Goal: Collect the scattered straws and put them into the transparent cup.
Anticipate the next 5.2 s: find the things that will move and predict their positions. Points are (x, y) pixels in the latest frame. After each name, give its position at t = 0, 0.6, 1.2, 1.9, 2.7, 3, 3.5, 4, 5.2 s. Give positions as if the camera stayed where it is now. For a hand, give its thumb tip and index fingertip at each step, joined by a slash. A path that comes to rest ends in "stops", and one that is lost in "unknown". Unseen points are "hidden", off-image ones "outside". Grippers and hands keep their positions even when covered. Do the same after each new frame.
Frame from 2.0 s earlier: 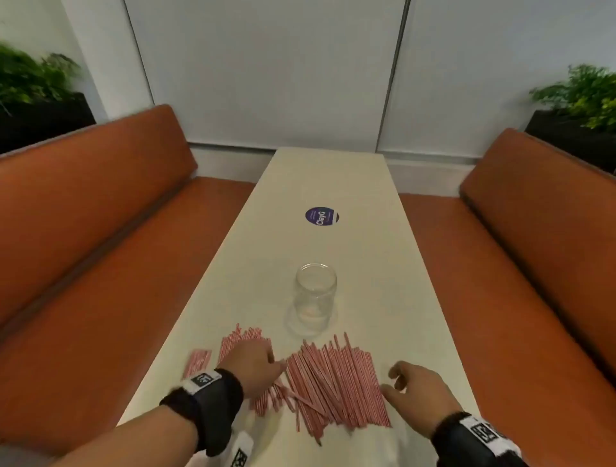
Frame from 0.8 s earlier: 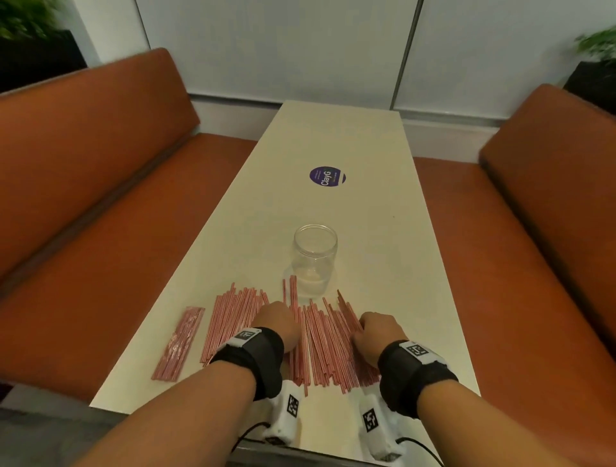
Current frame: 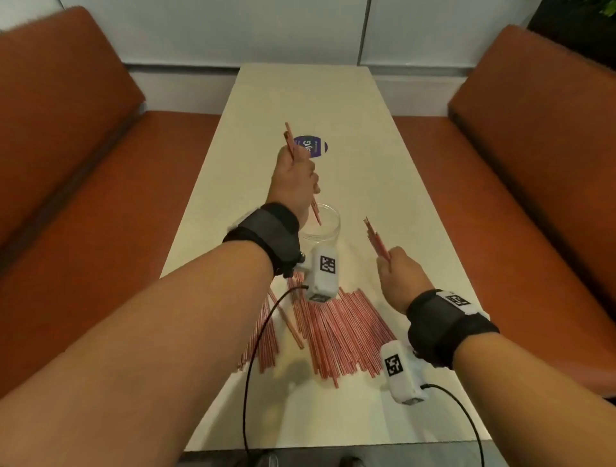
bunch of red straws: (302, 173) (321, 228) hidden hidden hidden hidden hidden hidden hidden
bunch of red straws: (381, 250) (381, 222) (322, 208) hidden hidden hidden hidden hidden hidden
bunch of red straws: hidden hidden hidden (249, 325) (266, 314) (262, 301) (277, 187) hidden hidden
bunch of red straws: hidden hidden hidden hidden (353, 307) (357, 297) (371, 255) (377, 241) hidden
left hand: (300, 149)/(311, 156) (333, 204)/(299, 173) (325, 242)/(296, 199) (237, 292)/(229, 300) (256, 309)/(256, 318) (255, 300)/(257, 308) (283, 184)/(291, 186) (333, 198)/(337, 193) (291, 243)/(267, 215)
right hand: (378, 257)/(381, 264) (373, 227)/(370, 239) (316, 190)/(309, 191) (362, 263)/(367, 259) (359, 314)/(364, 312) (363, 307)/(365, 309) (374, 271)/(373, 271) (372, 250)/(367, 258) (319, 167)/(320, 159)

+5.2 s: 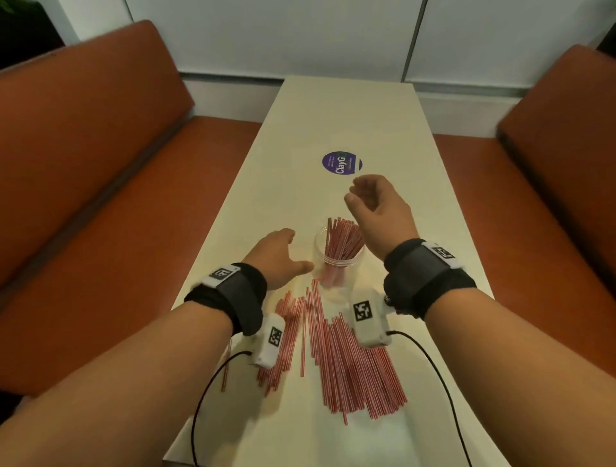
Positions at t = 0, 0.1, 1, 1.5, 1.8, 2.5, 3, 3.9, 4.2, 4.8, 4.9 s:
bunch of red straws: hidden (283, 334) (297, 313) (285, 302) (276, 260) (341, 217) hidden hidden hidden hidden hidden
bunch of red straws: hidden hidden (370, 339) (376, 329) (389, 298) (403, 271) (401, 236) hidden hidden hidden hidden
bunch of red straws: hidden hidden hidden hidden hidden hidden hidden (372, 357) (372, 357) (363, 338) (359, 340)
left hand: (314, 265)/(292, 233) (288, 279)/(274, 273) (292, 328)/(289, 335) (280, 319)/(279, 326) (281, 271)/(287, 271) (349, 213)/(357, 214) (351, 264)/(319, 217) (263, 255)/(254, 243) (261, 334)/(263, 339) (294, 336)/(273, 317) (326, 333)/(294, 311)
right hand: (349, 193)/(352, 184) (364, 225)/(367, 224) (375, 342)/(378, 342) (377, 338)/(381, 340) (387, 318)/(389, 312) (398, 278)/(395, 285) (391, 220)/(382, 229) (390, 221)/(386, 221) (379, 310)/(382, 306) (345, 345)/(372, 335) (330, 351)/(366, 335)

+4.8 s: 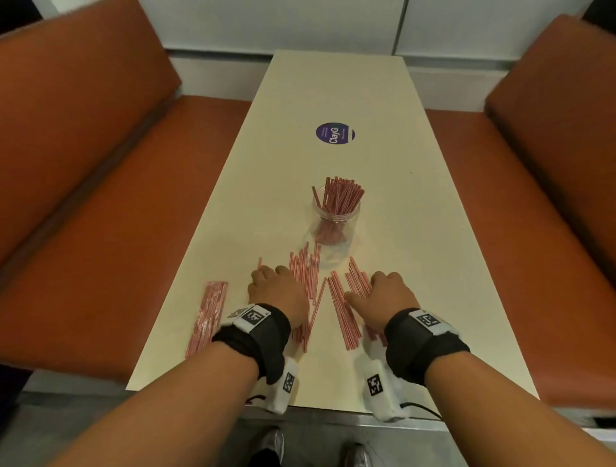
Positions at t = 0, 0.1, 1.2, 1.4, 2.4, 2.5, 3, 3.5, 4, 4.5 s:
bunch of red straws: hidden hidden (287, 252) (277, 237) hidden hidden hidden hidden hidden hidden
bunch of red straws: (361, 287) (357, 288) (362, 267) (372, 253) (396, 215) (396, 212) (366, 152) hidden hidden hidden
left hand: (297, 287)/(276, 273) (327, 283)/(295, 267) (290, 263)/(283, 277) (282, 250)/(284, 253) (344, 169)/(353, 165) (347, 157)/(351, 155) (330, 218)/(306, 187) (338, 216)/(323, 183) (343, 214)/(327, 180) (332, 211)/(305, 184)
right hand: (345, 293)/(369, 286) (331, 298)/(363, 286) (367, 276)/(368, 277) (375, 272)/(376, 266) (393, 223)/(389, 231) (392, 220)/(388, 229) (358, 154)/(347, 153) (325, 186)/(354, 154) (320, 182)/(333, 165) (340, 170)/(342, 162)

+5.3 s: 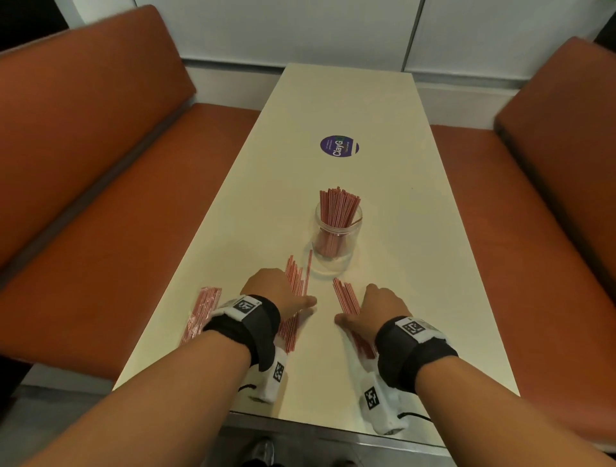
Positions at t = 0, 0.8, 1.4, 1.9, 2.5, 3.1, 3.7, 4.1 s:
bunch of red straws: (294, 294) (283, 247) (323, 149) hidden hidden hidden hidden hidden
bunch of red straws: (350, 306) (362, 276) (373, 262) (389, 242) (336, 203) hidden hidden hidden
bunch of red straws: hidden hidden (286, 295) (286, 295) (286, 295) (286, 295) (283, 293) (288, 280)
bunch of red straws: hidden hidden (361, 295) (361, 295) (361, 295) (361, 295) (348, 296) (347, 292)
left hand: (313, 298)/(283, 301) (280, 267)/(277, 262) (331, 150)/(340, 152) (338, 166)/(324, 155) (333, 224)/(319, 198) (295, 250)/(297, 253) (281, 272)/(275, 280) (297, 289)/(285, 285)
right hand: (337, 316)/(364, 301) (367, 295)/(369, 291) (372, 279)/(371, 277) (385, 244)/(381, 251) (341, 186)/(330, 180) (360, 267)/(367, 273) (340, 301)/(361, 295) (353, 305)/(360, 300)

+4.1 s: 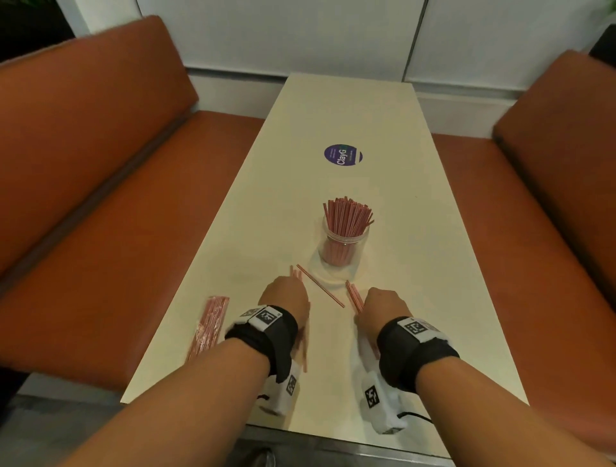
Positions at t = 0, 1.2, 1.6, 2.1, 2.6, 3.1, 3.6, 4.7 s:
bunch of red straws: (297, 289) (319, 161) hidden hidden hidden hidden hidden hidden
bunch of red straws: (357, 301) (395, 248) (400, 234) (372, 166) hidden hidden hidden hidden
bunch of red straws: hidden (267, 320) (267, 320) (267, 320) (267, 320) (282, 307) (295, 297) (322, 231)
single red straw: (321, 286) (321, 286) (321, 286) (321, 286) (321, 286) (321, 286) (328, 293) (329, 239)
left hand: (305, 298)/(293, 293) (327, 165)/(335, 171) (364, 197)/(372, 192) (349, 249)/(341, 225) (348, 246)/(336, 218) (289, 304)/(276, 299) (282, 306)/(282, 302) (322, 204)/(332, 223)
right hand: (360, 314)/(367, 309) (395, 263)/(395, 266) (394, 250)/(390, 258) (359, 179)/(349, 177) (350, 186)/(343, 180) (324, 267)/(323, 266) (346, 306)/(351, 306) (330, 256)/(334, 259)

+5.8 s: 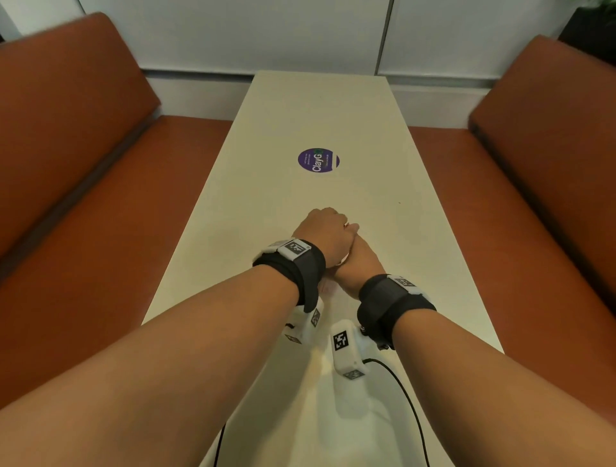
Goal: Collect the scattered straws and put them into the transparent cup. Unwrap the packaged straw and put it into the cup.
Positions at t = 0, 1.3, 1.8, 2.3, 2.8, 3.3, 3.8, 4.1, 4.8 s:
packet of red-striped straws: hidden (195, 343) (313, 312) (372, 271) (299, 276) (267, 282) (304, 233) (324, 249) hidden
clear plastic wrapper: hidden hidden hidden hidden hidden (297, 375) (309, 362) stops
single red straw: hidden hidden hidden hidden hidden hidden (267, 355) (267, 355) (266, 337)
left hand: (353, 222)/(344, 222) (187, 354)/(190, 350) (328, 310)/(336, 320) (377, 333)/(381, 351) (297, 226)/(317, 260) (269, 234)/(278, 260) (303, 197)/(313, 217) (339, 229)/(342, 247) (270, 307)/(247, 319)
right hand: (316, 266)/(328, 236) (299, 278)/(334, 237) (303, 282)/(283, 295) (361, 281)/(333, 310) (291, 327)/(303, 342) (316, 335)/(325, 292) (295, 318)/(339, 275) (296, 310)/(333, 272) (301, 297)/(335, 264)

